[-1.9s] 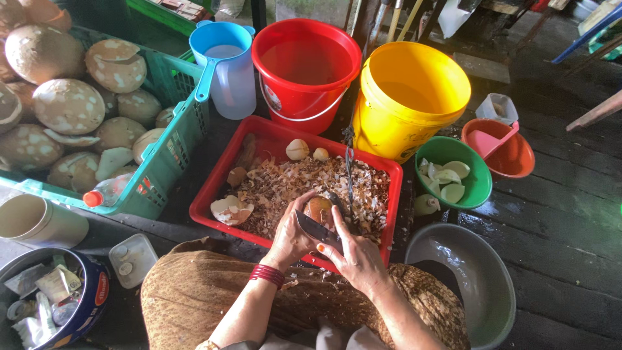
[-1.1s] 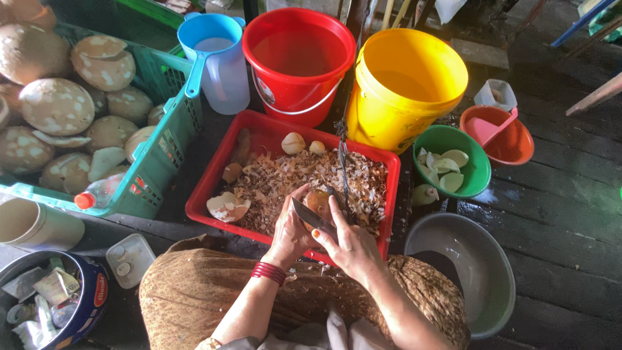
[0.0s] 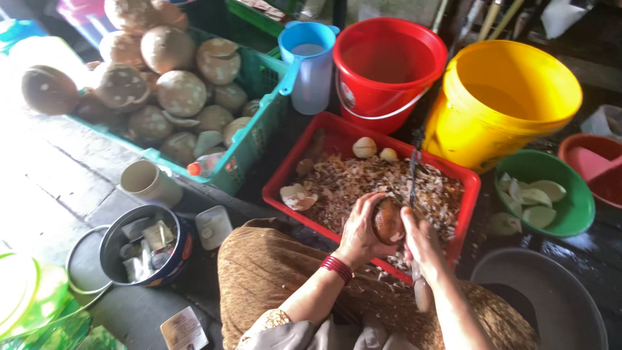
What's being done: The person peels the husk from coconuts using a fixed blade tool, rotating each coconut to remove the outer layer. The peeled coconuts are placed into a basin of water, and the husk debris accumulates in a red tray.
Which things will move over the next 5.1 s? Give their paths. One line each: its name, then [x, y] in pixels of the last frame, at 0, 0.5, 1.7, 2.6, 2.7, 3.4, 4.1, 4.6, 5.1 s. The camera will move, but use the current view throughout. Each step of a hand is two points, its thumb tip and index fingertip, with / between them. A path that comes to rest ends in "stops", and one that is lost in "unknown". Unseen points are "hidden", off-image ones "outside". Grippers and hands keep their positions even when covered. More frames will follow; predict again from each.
brown dehusked coconut: [388, 221] [373, 219] [381, 222] [382, 215] [384, 217] [384, 213] [387, 208] [378, 207] [381, 217]
large dark-bladed knife: [413, 209] [393, 223] [395, 206] [403, 199] [411, 196] [408, 197] [384, 221] [386, 205] [406, 228]
left hand: [396, 246]/[382, 194] [388, 250]/[370, 193] [392, 244]/[376, 190] [393, 238]/[372, 191] [396, 243]/[376, 191] [396, 240]/[380, 188] [396, 231]/[384, 187] [385, 217]/[374, 187] [387, 250]/[373, 190]
right hand: [397, 209]/[391, 226] [381, 226]/[383, 219] [385, 219]/[400, 197] [404, 202]/[409, 192] [399, 206]/[408, 191] [401, 213]/[404, 200] [383, 232]/[410, 204] [391, 214]/[410, 199] [420, 214]/[393, 214]

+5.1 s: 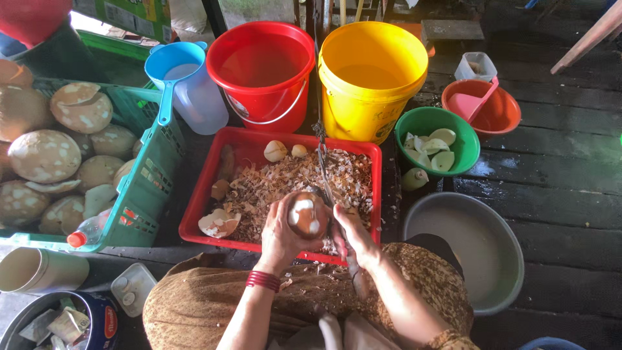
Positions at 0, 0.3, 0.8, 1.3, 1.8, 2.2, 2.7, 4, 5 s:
large dark-bladed knife: [336, 216] [334, 204] [313, 215] [322, 209] [304, 216] [316, 210] [308, 218] [329, 201] [322, 202]
left hand: [323, 243]/[293, 191] [325, 241]/[293, 186] [328, 229]/[299, 186] [328, 228]/[295, 191] [325, 228]/[297, 191] [327, 226]/[300, 192] [322, 222]/[299, 189] [331, 235]/[293, 188] [331, 231]/[300, 193]
right hand: [341, 199]/[324, 206] [341, 212]/[330, 202] [315, 219]/[334, 186] [315, 212]/[322, 184] [312, 225]/[327, 189] [317, 215]/[331, 189] [312, 227]/[328, 190] [318, 212]/[327, 194] [329, 214]/[340, 198]

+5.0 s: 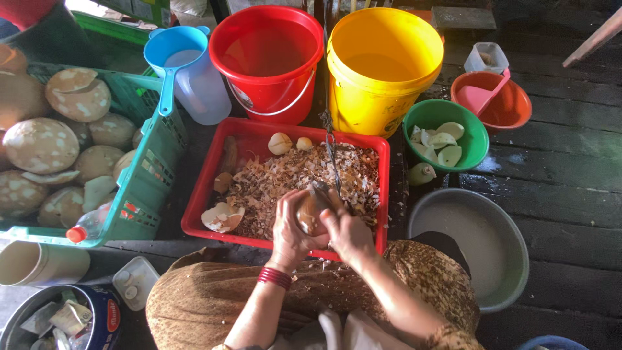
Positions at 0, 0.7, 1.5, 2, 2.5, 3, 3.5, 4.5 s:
large dark-bladed knife: [325, 201] [340, 201] [340, 202] [340, 202] [340, 202] [315, 211] [330, 199] [316, 216]
left hand: [334, 232]/[303, 192] [329, 243]/[290, 193] [329, 244]/[288, 192] [322, 245]/[289, 194] [323, 244]/[288, 193] [327, 235]/[298, 191] [331, 237]/[297, 194] [332, 237]/[294, 197]
right hand: [332, 214]/[343, 197] [352, 208]/[339, 210] [353, 207]/[334, 214] [355, 210]/[338, 208] [345, 214]/[329, 204] [321, 228]/[338, 207] [334, 211]/[332, 221] [319, 216]/[336, 191]

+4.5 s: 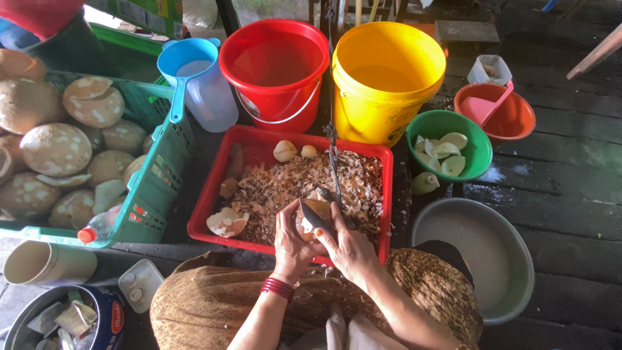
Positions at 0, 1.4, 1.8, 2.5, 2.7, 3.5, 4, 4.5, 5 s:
large dark-bladed knife: [317, 219] [338, 157] stops
small metal scraper: hidden [342, 212] [347, 197] [317, 196] [295, 210] [318, 186] [316, 198] [321, 199] [314, 197]
left hand: [333, 239]/[295, 200] [326, 256]/[291, 196] [330, 253]/[296, 199] [329, 234]/[304, 197] [326, 225]/[304, 193] [322, 238]/[308, 193] [329, 234]/[305, 196] [325, 236]/[308, 194] [327, 242]/[311, 197]
right hand: [320, 219]/[337, 194] [357, 230]/[350, 215] [347, 220]/[348, 199] [321, 205]/[317, 210] [319, 210]/[315, 206] [326, 199]/[316, 206] [326, 199]/[320, 200] [319, 204]/[316, 213] [329, 197]/[323, 201]

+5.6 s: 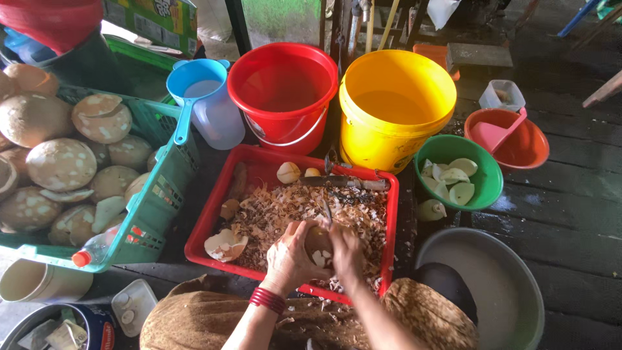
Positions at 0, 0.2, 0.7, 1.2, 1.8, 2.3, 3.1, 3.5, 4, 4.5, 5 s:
small metal scraper: [328, 213] [313, 242] [325, 213] [326, 220] [305, 238] [320, 215] [305, 253] [318, 233] [301, 243] [333, 220] [298, 245]
right hand: [333, 234]/[325, 231] [331, 237]/[330, 228] [330, 230]/[328, 221] [331, 224]/[316, 224] [326, 231]/[325, 240] [324, 235]/[322, 237] [325, 245]/[323, 236] [329, 245]/[327, 240] [326, 239]/[326, 238] [333, 230]/[326, 228] [323, 239]/[324, 230]

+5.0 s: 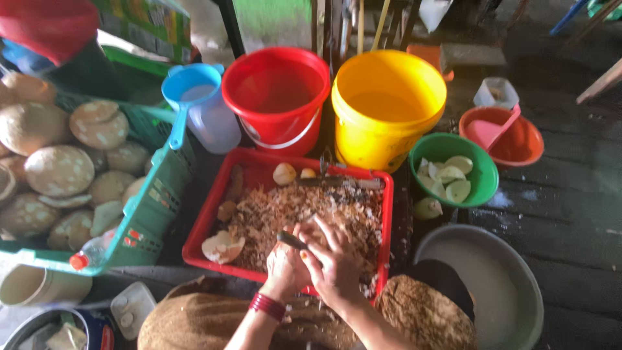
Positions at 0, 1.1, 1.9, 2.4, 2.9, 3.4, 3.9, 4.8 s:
small metal scraper: [294, 241] [314, 226] [331, 222] [296, 230] [326, 220] [303, 231] [315, 224] hidden
left hand: [326, 255]/[305, 221] [324, 266]/[306, 222] [328, 263]/[309, 217] stops
right hand: [317, 234]/[320, 226] [325, 232]/[320, 229] [325, 225]/[322, 218] [323, 231]/[322, 227] [331, 220]/[326, 218] [320, 231]/[317, 231] [321, 226]/[317, 229] [313, 243]/[315, 229]

